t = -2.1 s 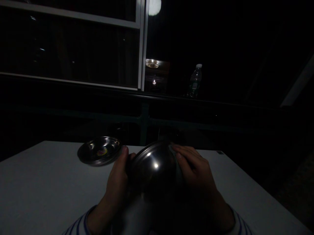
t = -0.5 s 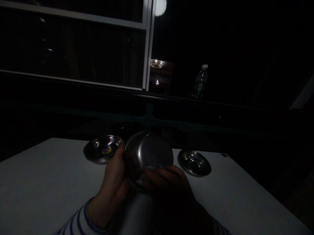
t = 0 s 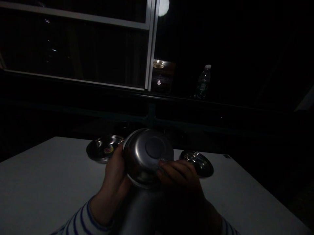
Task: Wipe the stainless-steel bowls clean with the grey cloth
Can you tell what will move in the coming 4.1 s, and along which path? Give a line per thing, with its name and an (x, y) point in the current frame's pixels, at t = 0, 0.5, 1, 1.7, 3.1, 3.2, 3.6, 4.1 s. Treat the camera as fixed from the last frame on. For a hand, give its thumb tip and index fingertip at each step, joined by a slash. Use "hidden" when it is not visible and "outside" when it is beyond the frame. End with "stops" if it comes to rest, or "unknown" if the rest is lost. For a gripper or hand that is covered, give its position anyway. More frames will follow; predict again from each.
deep stainless-steel bowl: (154, 162) (158, 165) (160, 168) (160, 168) (153, 160) (156, 166) (157, 168) (153, 160)
grey cloth: (163, 164) (161, 164) (181, 169) (180, 162) (182, 156) (181, 156) (180, 155) (174, 157)
right hand: (166, 179)/(157, 174) (159, 185)/(152, 173) (182, 161)/(175, 150) (184, 164)/(176, 153) (186, 164)/(178, 152) (187, 163)/(178, 152) (186, 162)/(178, 151) (180, 171)/(172, 158)

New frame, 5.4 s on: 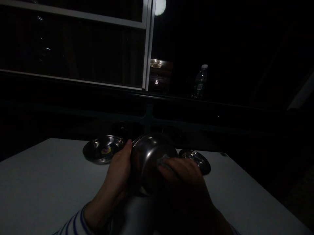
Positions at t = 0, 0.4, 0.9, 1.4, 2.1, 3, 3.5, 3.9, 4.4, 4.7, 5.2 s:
deep stainless-steel bowl: (153, 164) (154, 167) (153, 166) (154, 170) (153, 170) (153, 171) (152, 168) (152, 169) (153, 166) stops
grey cloth: (163, 161) (170, 158) (159, 165) (168, 159) (163, 162) (163, 161) (171, 157) (171, 158) (174, 157) (173, 158) (160, 169)
right hand: (165, 181)/(158, 172) (166, 175)/(161, 167) (164, 180)/(159, 170) (167, 172)/(162, 164) (164, 173)/(160, 167) (164, 175)/(160, 167) (172, 167)/(165, 160) (172, 167)/(166, 160) (178, 172)/(173, 151) (179, 172)/(170, 160) (166, 187)/(154, 179)

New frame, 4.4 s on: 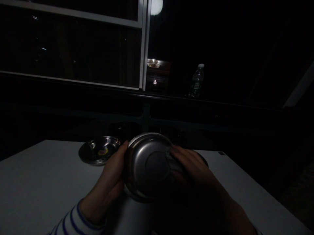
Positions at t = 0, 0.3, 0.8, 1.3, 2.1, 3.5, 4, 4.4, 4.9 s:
grey cloth: (170, 157) (169, 158) (155, 170) (156, 168) (158, 171) (162, 164) (164, 159) stops
right hand: (174, 173)/(168, 151) (175, 173)/(166, 160) (162, 187)/(150, 180) (163, 190)/(151, 178) (164, 188)/(153, 184) (165, 184)/(157, 175) (163, 179)/(156, 169) (167, 173)/(160, 163) (169, 173)/(161, 163)

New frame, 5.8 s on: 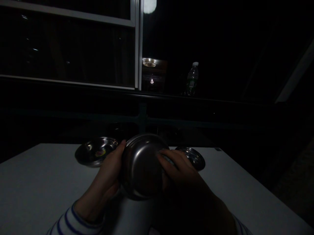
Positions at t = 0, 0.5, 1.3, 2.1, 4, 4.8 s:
deep stainless-steel bowl: (145, 166) (144, 167) (144, 169) (147, 173) (155, 167) (152, 172)
grey cloth: (164, 158) (165, 156) (154, 159) (164, 159) (143, 171) (173, 156)
left hand: (127, 142)/(132, 146) (126, 143)/(131, 147) (129, 144)/(134, 148) (134, 146)/(141, 152) (136, 146)/(143, 168) (124, 146)/(143, 156)
right hand: (165, 173)/(156, 157) (166, 174)/(159, 164) (154, 179)/(148, 168) (162, 168)/(155, 156) (141, 185)/(135, 178) (177, 152)/(168, 146)

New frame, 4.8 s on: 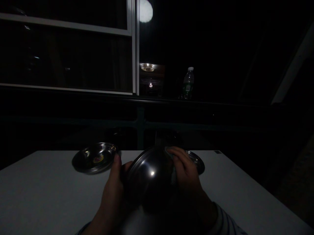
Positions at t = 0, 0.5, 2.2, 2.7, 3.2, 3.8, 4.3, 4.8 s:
deep stainless-steel bowl: (150, 178) (153, 182) (143, 171) (150, 173) (157, 183) (152, 175) (148, 169) (146, 174)
grey cloth: (171, 161) (166, 159) hidden hidden (161, 163) (179, 169) (176, 161) (150, 169)
left hand: (121, 153)/(140, 162) (130, 156)/(148, 171) (125, 155)/(130, 153) (134, 156)/(141, 165) (140, 164)/(141, 173) (128, 154)/(134, 154) (125, 155)/(132, 152) (129, 161)/(136, 156)
right hand: (175, 157)/(166, 151) (171, 164)/(162, 156) unknown

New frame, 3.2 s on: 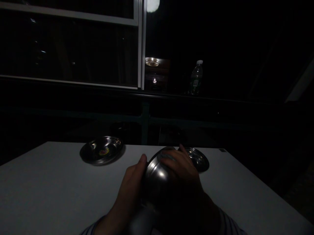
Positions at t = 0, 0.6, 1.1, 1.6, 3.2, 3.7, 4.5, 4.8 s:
deep stainless-steel bowl: (162, 176) (158, 169) (153, 163) (151, 168) (152, 166) (152, 165) (155, 171) (156, 168)
grey cloth: (167, 158) (185, 164) (182, 156) (155, 163) hidden (161, 159) (160, 158) (140, 173)
left hand: (146, 158)/(147, 166) (133, 148)/(140, 148) (131, 148)/(138, 146) (135, 154)/(142, 150) (131, 149)/(141, 151) (131, 149)/(138, 149) (138, 149)/(143, 152) (138, 149)/(142, 154)
right hand: (165, 174)/(160, 162) (186, 153)/(177, 142) (186, 158)/(181, 140) (156, 185)/(151, 168) (149, 197)/(139, 186) (164, 178)/(157, 169) (160, 177)/(154, 166) (146, 190)/(137, 178)

